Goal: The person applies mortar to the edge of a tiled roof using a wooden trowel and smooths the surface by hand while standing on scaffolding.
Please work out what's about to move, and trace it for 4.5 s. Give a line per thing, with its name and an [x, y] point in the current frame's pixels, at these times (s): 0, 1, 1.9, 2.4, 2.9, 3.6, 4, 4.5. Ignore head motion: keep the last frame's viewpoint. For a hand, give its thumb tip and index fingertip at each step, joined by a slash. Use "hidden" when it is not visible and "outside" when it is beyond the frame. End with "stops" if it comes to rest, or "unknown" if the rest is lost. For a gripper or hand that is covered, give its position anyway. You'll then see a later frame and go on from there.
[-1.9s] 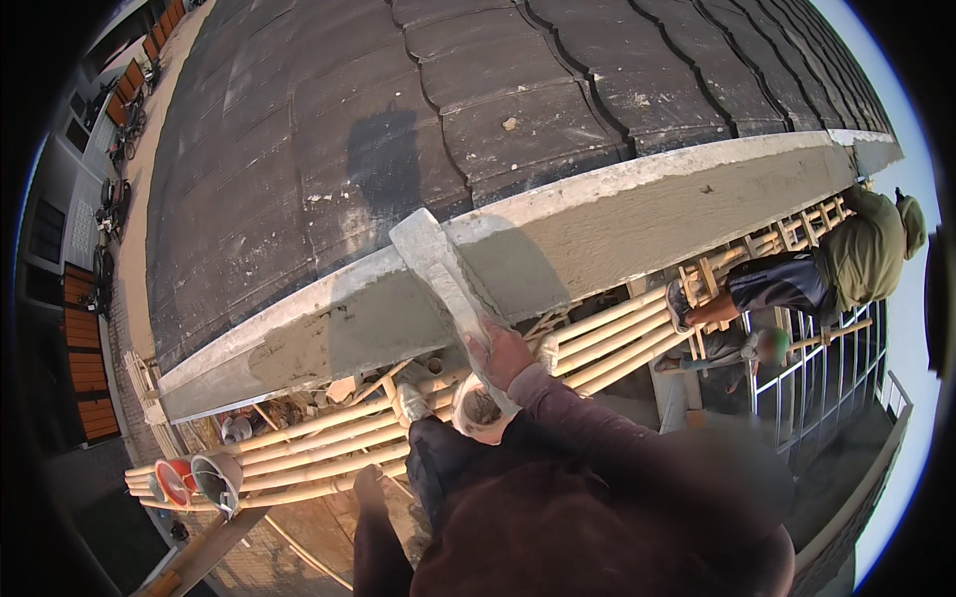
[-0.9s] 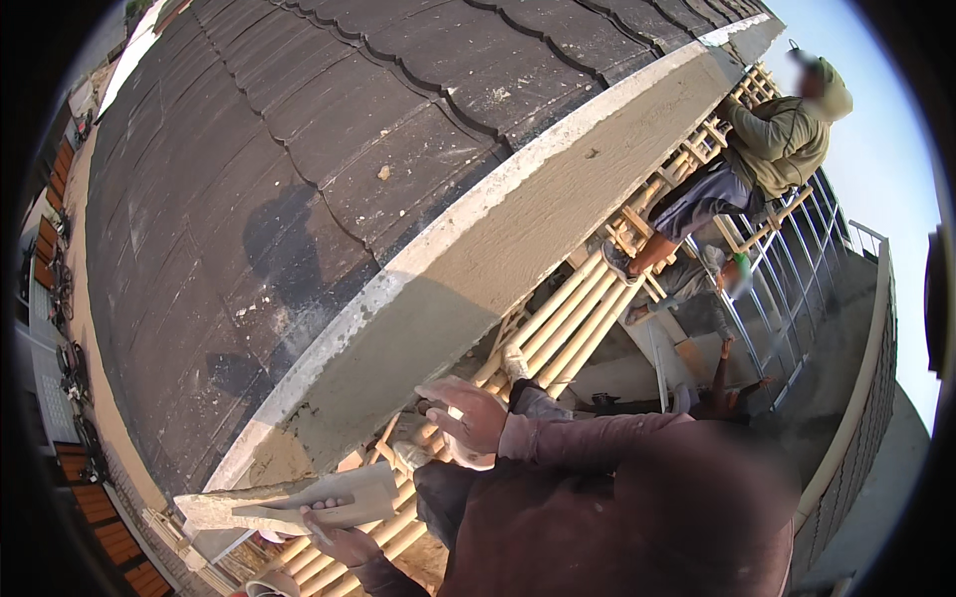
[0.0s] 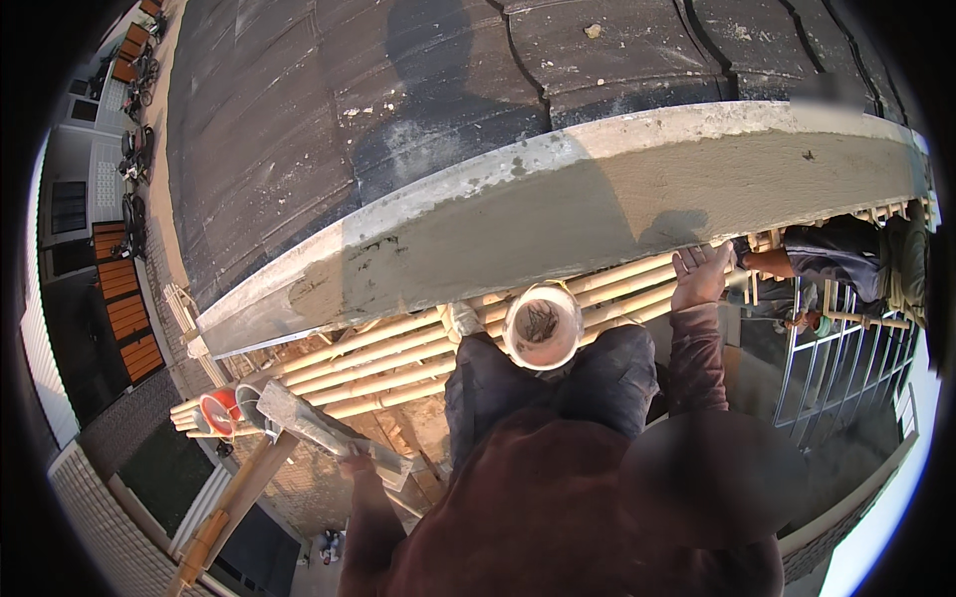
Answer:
long wooden plastering trowel: [332, 433] [270, 369] [257, 292] [238, 301] [236, 258] [226, 309] [381, 325] [536, 291]
small grey smoothing pad: [702, 257] [688, 262] [677, 242] [675, 233] [670, 228] [397, 377] [375, 393] [352, 410]
left hand: [356, 438]/[351, 445] [310, 396]/[290, 383] [299, 311]/[278, 296] [318, 298]/[300, 280] [326, 279]/[314, 263] [260, 314]/[265, 297] [370, 384]/[387, 372] [363, 412]/[383, 387]
right hand: [730, 243]/[702, 244] [719, 260]/[693, 245] [696, 236]/[679, 239] [693, 230]/[682, 230] [689, 220]/[673, 220] [381, 378]/[402, 351] [369, 406]/[389, 381] [512, 330]/[548, 321]

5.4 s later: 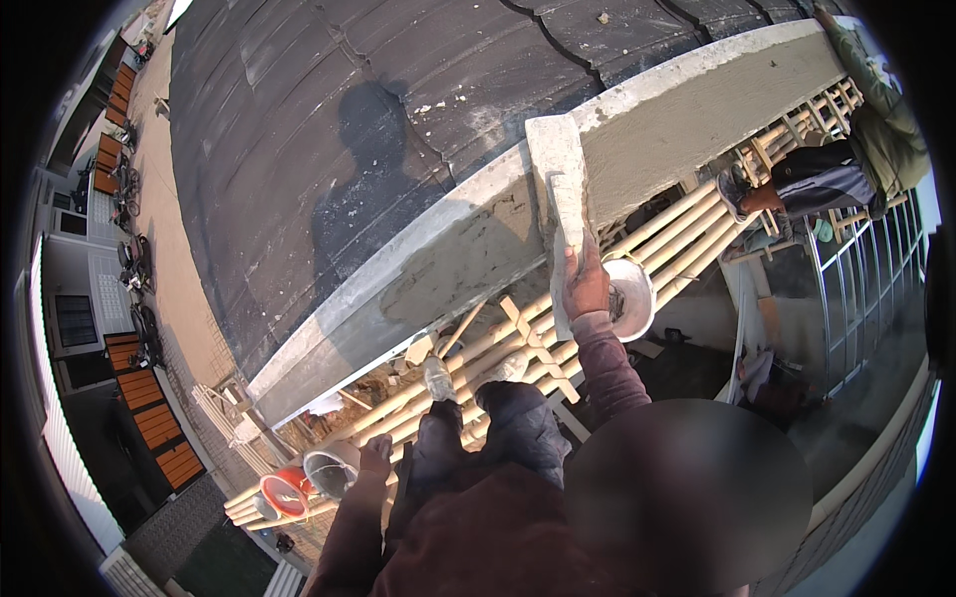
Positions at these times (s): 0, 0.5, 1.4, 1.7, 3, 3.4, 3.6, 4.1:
long wooden plastering trowel: [566, 221] [455, 292] [519, 247] [621, 186] [570, 208] [533, 239] [489, 262] [522, 257]
left hand: [389, 436]/[388, 437] [383, 472]/[371, 461] [368, 432]/[370, 440] [374, 426]/[377, 433] [388, 440]/[383, 438] [392, 451]/[394, 451] [388, 452]/[391, 457] [422, 373]/[418, 368]
right hand: [571, 249]/[587, 231] [461, 332]/[474, 305] [527, 292]/[545, 273] [622, 206]/[636, 199] [579, 239]/[594, 213] [542, 271]/[556, 250] [504, 298]/[518, 277] [533, 298]/[548, 274]

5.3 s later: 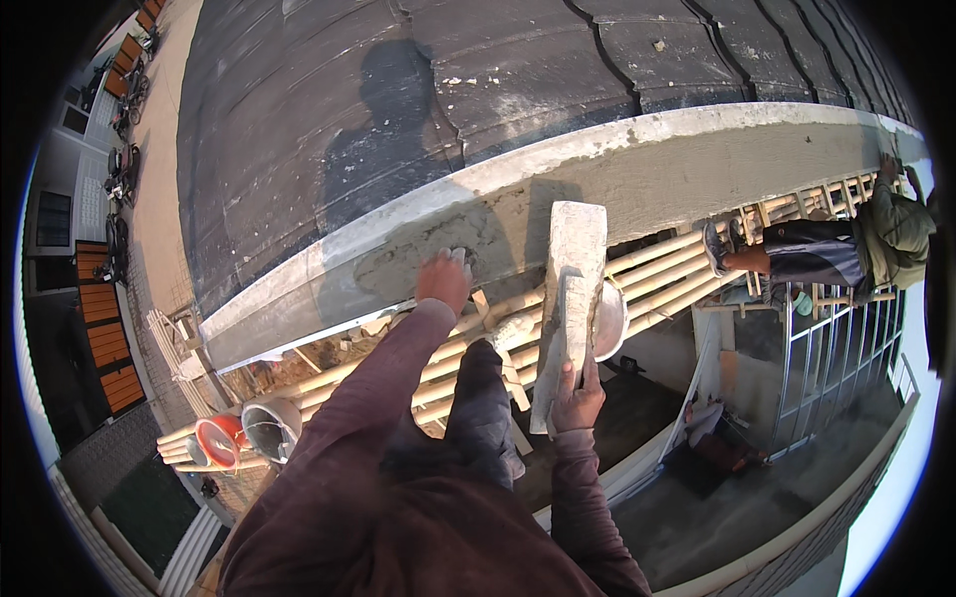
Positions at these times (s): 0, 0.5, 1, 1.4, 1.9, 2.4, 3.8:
long wooden plastering trowel: [571, 313] [563, 308] [554, 310] [560, 299] [552, 310] [540, 304] [571, 246]
small grey smoothing pad: [456, 261] [458, 267] [456, 271] [467, 334] [457, 269] [444, 278] hidden
left hand: [466, 269]/[461, 260] [471, 272]/[464, 264] [471, 277]/[464, 273] [478, 341]/[475, 332] [464, 279]/[469, 258] [449, 286]/[451, 267] [328, 417]/[322, 418]
right hand: [570, 363]/[584, 346] [566, 358]/[583, 335] [566, 356]/[583, 334] [565, 344]/[582, 324] [552, 364]/[573, 345] [535, 364]/[560, 341] [583, 294]/[601, 274]

